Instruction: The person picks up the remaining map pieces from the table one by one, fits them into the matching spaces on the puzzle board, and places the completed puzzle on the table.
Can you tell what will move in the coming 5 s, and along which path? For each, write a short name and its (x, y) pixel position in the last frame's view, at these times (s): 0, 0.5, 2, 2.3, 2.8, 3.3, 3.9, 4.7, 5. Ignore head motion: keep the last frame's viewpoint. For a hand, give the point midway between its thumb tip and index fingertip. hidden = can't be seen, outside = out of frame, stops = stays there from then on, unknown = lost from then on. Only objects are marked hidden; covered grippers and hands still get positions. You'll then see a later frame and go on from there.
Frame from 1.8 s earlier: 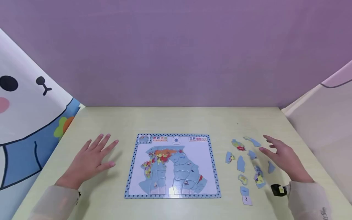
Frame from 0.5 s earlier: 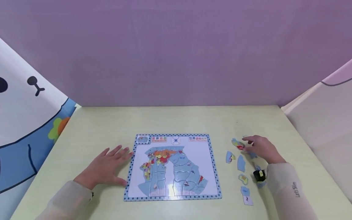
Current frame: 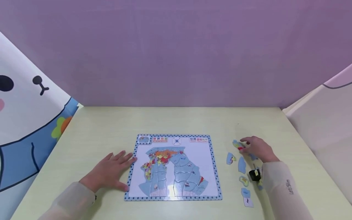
green, red and blue map piece: (239, 145) (239, 145) (238, 147) (235, 148) (221, 151) (210, 153) (198, 153) (193, 153) (192, 153)
right hand: (240, 147) (239, 148) (241, 147) (239, 148) (225, 151) (213, 153) (201, 152) (196, 150) (195, 151)

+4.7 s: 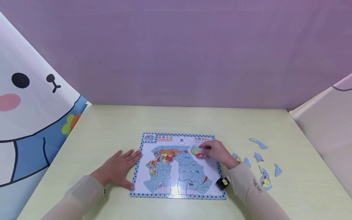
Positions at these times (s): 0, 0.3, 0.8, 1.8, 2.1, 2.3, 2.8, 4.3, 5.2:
right hand: (200, 150) (199, 151) (197, 151) (196, 152) (196, 153) (195, 153) (196, 152) (252, 171) (247, 180)

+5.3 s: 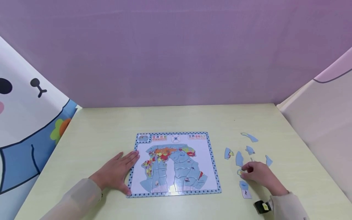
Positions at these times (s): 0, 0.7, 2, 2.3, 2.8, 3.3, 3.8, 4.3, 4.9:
small yellow Australia map piece: (241, 174) (240, 173) (212, 168) (205, 168) (191, 168) (178, 165) (170, 167) (171, 172) (171, 172)
right hand: (241, 173) (239, 173) (212, 167) (205, 166) (192, 165) (178, 162) (169, 165) (170, 169) (169, 169)

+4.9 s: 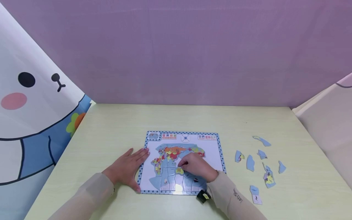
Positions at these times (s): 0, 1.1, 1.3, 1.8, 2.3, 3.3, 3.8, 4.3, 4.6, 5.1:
blue and white oblong map piece: (256, 194) (256, 194) (256, 194) (256, 194) (256, 194) (256, 198) (249, 203) (237, 186) (223, 185) (201, 181)
right hand: (178, 168) (178, 171) (178, 170) (202, 169) (242, 181) (253, 197) (249, 200) (235, 183) (222, 183) (200, 178)

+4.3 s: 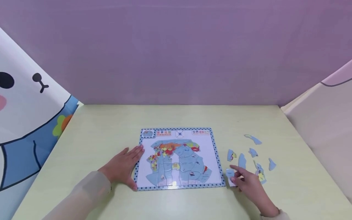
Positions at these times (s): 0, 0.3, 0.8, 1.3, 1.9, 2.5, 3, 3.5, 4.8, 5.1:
blue and white oblong map piece: (232, 177) (219, 177) (198, 174) (182, 174) (177, 176) stops
right hand: (229, 174) (218, 175) (196, 172) (181, 171) (176, 174) (176, 174) stops

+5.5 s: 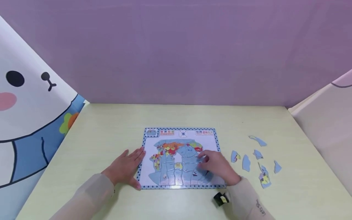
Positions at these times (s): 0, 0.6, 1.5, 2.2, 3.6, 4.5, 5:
small jagged blue map piece: (258, 154) (258, 154) (258, 154) (258, 154) (258, 153) (257, 153) (248, 151)
right hand: (196, 163) (228, 151) (264, 162) (265, 162) (258, 156) (259, 153) (251, 152)

